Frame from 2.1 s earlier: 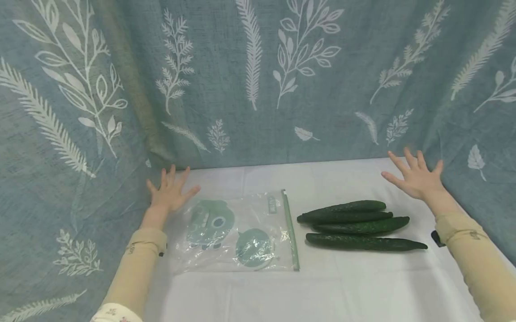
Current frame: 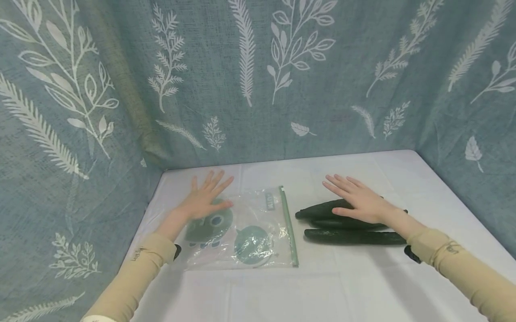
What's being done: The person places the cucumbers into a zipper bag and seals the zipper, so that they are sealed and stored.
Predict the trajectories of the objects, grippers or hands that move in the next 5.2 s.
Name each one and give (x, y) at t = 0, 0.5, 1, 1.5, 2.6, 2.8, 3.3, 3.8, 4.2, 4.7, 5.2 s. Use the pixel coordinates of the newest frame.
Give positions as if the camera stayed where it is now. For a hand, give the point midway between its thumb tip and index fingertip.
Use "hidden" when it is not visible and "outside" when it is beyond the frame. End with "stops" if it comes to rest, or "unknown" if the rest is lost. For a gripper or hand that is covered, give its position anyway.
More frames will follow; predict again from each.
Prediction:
clear zipper bag with green print: (235, 229) (235, 229) (235, 229) (235, 229) (233, 226) (233, 226) (231, 225) (228, 223) stops
left hand: (223, 188) (234, 197) (246, 209) (260, 223) (269, 233) (269, 233) (267, 232) (263, 230) (258, 228) stops
right hand: (316, 195) (304, 209) (294, 224) (290, 239) (279, 242) (275, 243) (273, 243) (270, 245) (270, 245) unknown

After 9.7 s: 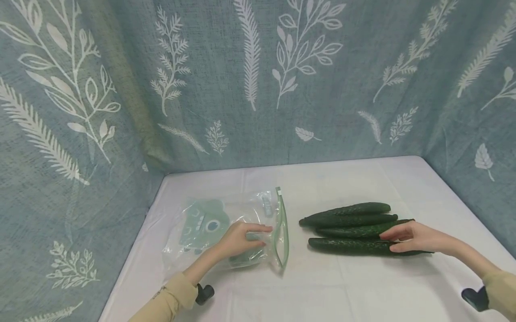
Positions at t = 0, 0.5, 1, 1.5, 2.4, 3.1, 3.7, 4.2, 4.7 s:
long straight cucumber: (370, 248) (370, 248) (370, 248) (370, 248) (371, 247) (370, 247) (370, 247) (368, 237) (367, 235)

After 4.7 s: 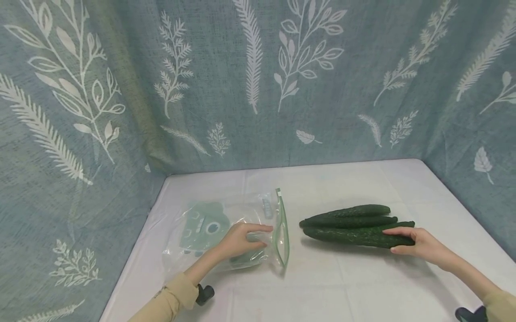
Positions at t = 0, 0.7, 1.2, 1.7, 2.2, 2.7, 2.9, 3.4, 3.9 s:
long straight cucumber: (367, 237) (352, 239) (341, 239) (331, 237) (319, 240) (307, 242) (302, 241) (293, 240) (281, 240)
right hand: (370, 237) (355, 237) (345, 238) (336, 236) (325, 238) (315, 239) (311, 239) (303, 238) (291, 237)

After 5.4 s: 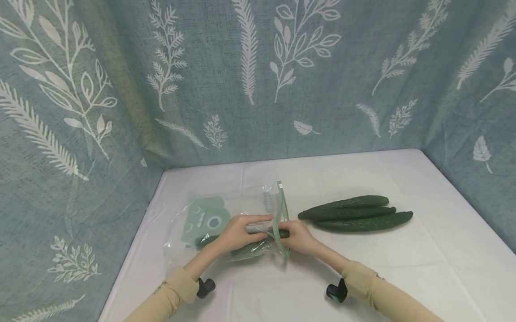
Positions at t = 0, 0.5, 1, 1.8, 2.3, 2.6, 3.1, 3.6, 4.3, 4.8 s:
long straight cucumber: (252, 234) (242, 238) (236, 242) (234, 246) stops
right hand: (263, 234) (253, 236) (249, 237) (248, 239) (252, 237) (254, 237) (262, 232) (274, 229) (293, 224) (309, 219)

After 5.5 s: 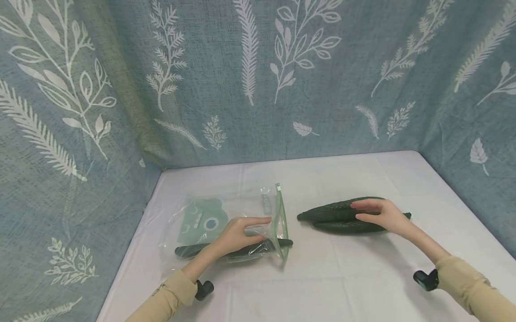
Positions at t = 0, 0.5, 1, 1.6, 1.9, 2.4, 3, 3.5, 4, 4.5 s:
right hand: (341, 209) (360, 207) (365, 213) (363, 220) (362, 224) (364, 224) (363, 225) (363, 227) (365, 227) (364, 222)

